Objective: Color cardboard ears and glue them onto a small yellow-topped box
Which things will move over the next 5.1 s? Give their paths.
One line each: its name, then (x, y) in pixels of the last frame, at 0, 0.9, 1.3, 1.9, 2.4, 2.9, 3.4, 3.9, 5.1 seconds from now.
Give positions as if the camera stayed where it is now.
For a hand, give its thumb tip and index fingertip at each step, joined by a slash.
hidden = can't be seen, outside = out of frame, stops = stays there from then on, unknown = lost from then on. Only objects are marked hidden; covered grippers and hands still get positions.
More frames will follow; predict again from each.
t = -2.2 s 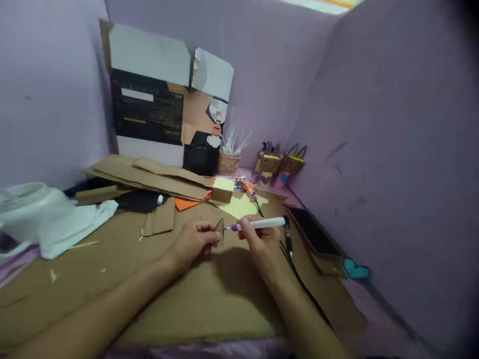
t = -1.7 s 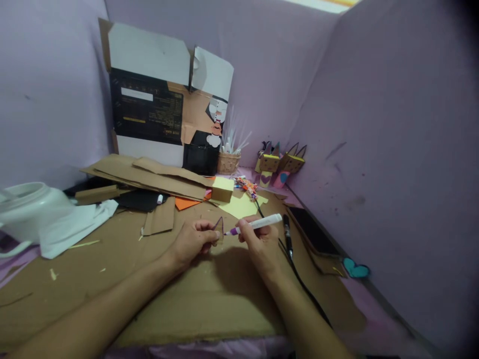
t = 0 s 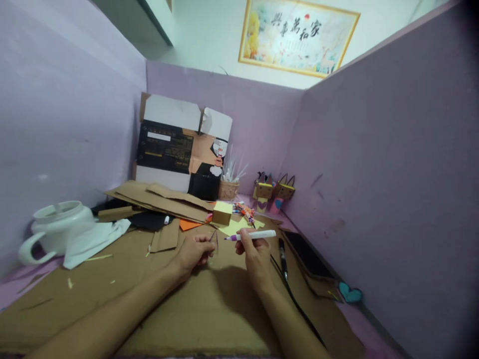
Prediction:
white marker with purple tip: (251, 235) (248, 224) (245, 226) (242, 228) (242, 227) (241, 228) (243, 228) (241, 229) (238, 231)
right hand: (242, 228)/(237, 237) (241, 219)/(237, 232) (237, 221)/(234, 233) (232, 223)/(229, 232) (232, 224)/(230, 233) (232, 225)/(230, 236) (232, 225)/(230, 235) (230, 226)/(230, 241) (229, 229)/(227, 240)

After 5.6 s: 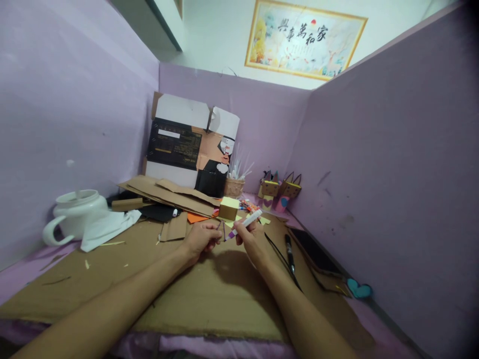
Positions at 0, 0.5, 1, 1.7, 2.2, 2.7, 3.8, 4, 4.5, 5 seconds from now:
white marker with purple tip: (245, 223) (245, 223) (245, 223) (245, 224) (244, 223) (250, 220) (255, 218) (251, 219) stops
right hand: (235, 221)/(234, 232) (236, 220)/(235, 232) (236, 220)/(235, 233) (234, 222)/(234, 234) (234, 222)/(234, 233) (240, 216)/(238, 225) (245, 213)/(241, 225) (240, 215)/(238, 225) stops

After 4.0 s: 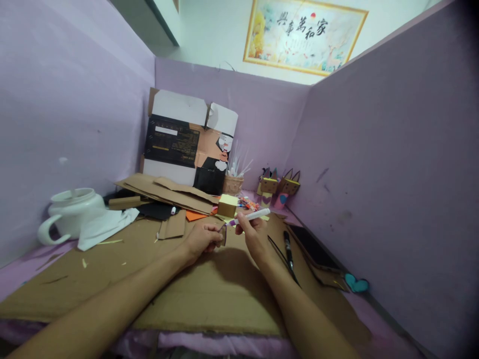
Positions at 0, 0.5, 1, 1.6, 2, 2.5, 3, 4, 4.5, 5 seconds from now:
white marker with purple tip: (249, 216) (251, 215) (250, 216) (256, 213) (240, 221) (248, 216) (247, 217) (247, 225) (250, 219) (242, 224)
small triangular cardboard ear: (223, 233) (223, 233) (223, 233) (223, 233) (224, 232) (229, 230) (225, 230) (232, 239) (227, 245) (227, 245)
small triangular cardboard ear: hidden hidden hidden hidden hidden hidden hidden (212, 234) (211, 230) (225, 233)
left hand: (223, 237)/(223, 241) (223, 238)/(221, 240) (224, 238)/(222, 241) (224, 237)/(221, 240) (224, 237)/(223, 240) (224, 243)/(226, 241) (222, 239)/(220, 239) (189, 206)/(189, 209) (210, 232)/(210, 232) (225, 231)/(219, 232)
right hand: (239, 213)/(236, 222) (241, 211)/(238, 222) (239, 212)/(237, 221) (245, 208)/(239, 213) (227, 231)/(227, 218) (236, 225)/(236, 214) (237, 216)/(237, 212) (236, 236)/(233, 226) (239, 225)/(237, 214) (227, 229)/(229, 219)

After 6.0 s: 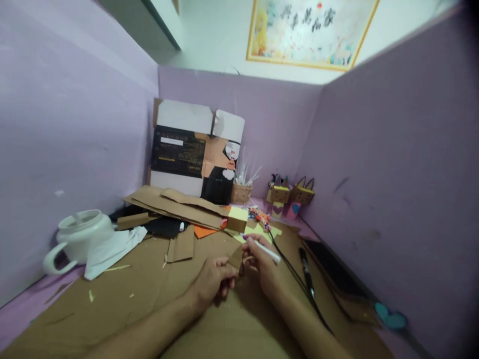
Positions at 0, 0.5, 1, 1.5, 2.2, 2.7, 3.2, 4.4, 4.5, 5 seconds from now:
white marker with purple tip: (262, 248) (282, 245) (265, 258) (263, 262) (264, 259) (262, 260) (269, 255) (269, 253) (267, 254) (265, 257)
right hand: (248, 239)/(246, 240) (272, 236)/(259, 238) (249, 251)/(249, 258) (246, 258)/(246, 264) (248, 254)/(248, 258) (245, 256)/(245, 262) (254, 247)/(252, 252) (254, 245)/(252, 251) (252, 248)/(250, 253) (250, 251)/(248, 255)

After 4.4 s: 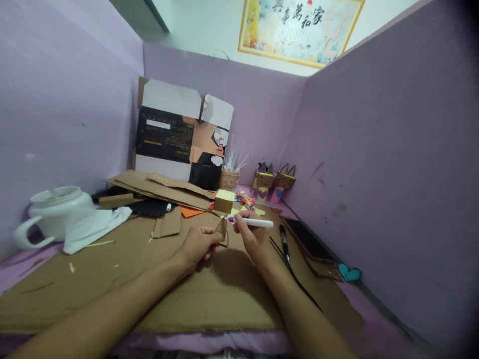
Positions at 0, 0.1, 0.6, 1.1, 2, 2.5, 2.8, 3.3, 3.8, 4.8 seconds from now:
white marker with purple tip: (250, 221) (248, 222) (246, 225) (254, 220) (254, 221) (251, 222) (254, 221) (250, 221) (247, 224) (241, 227)
right hand: (237, 215)/(235, 222) (235, 217)/(233, 223) (233, 220)/(231, 225) (241, 213)/(238, 219) (240, 215)/(237, 219) (239, 216)/(236, 220) (241, 213)/(238, 218) (237, 216)/(235, 221) (233, 219)/(232, 223) (226, 224)/(225, 231)

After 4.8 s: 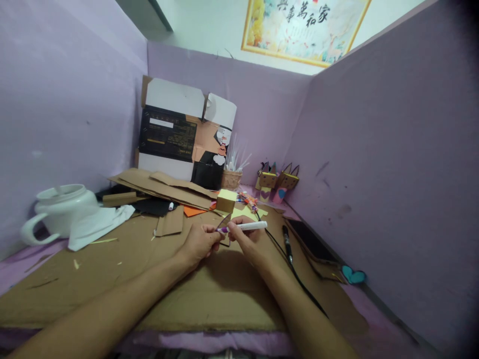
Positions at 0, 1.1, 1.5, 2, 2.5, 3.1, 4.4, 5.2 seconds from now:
white marker with purple tip: (244, 226) (244, 226) (249, 222) (255, 219) (253, 219) (258, 217) (255, 214) (250, 217)
small triangular cardboard ear: (225, 222) (225, 223) (224, 226) (225, 226) (224, 226) (223, 223) (224, 229) (222, 233)
right hand: (229, 224)/(228, 231) (230, 222)/(230, 230) (236, 217)/(234, 222) (242, 212)/(239, 219) (241, 213)/(239, 220) (243, 213)/(245, 206) (243, 211)/(241, 214) (236, 216)/(235, 218)

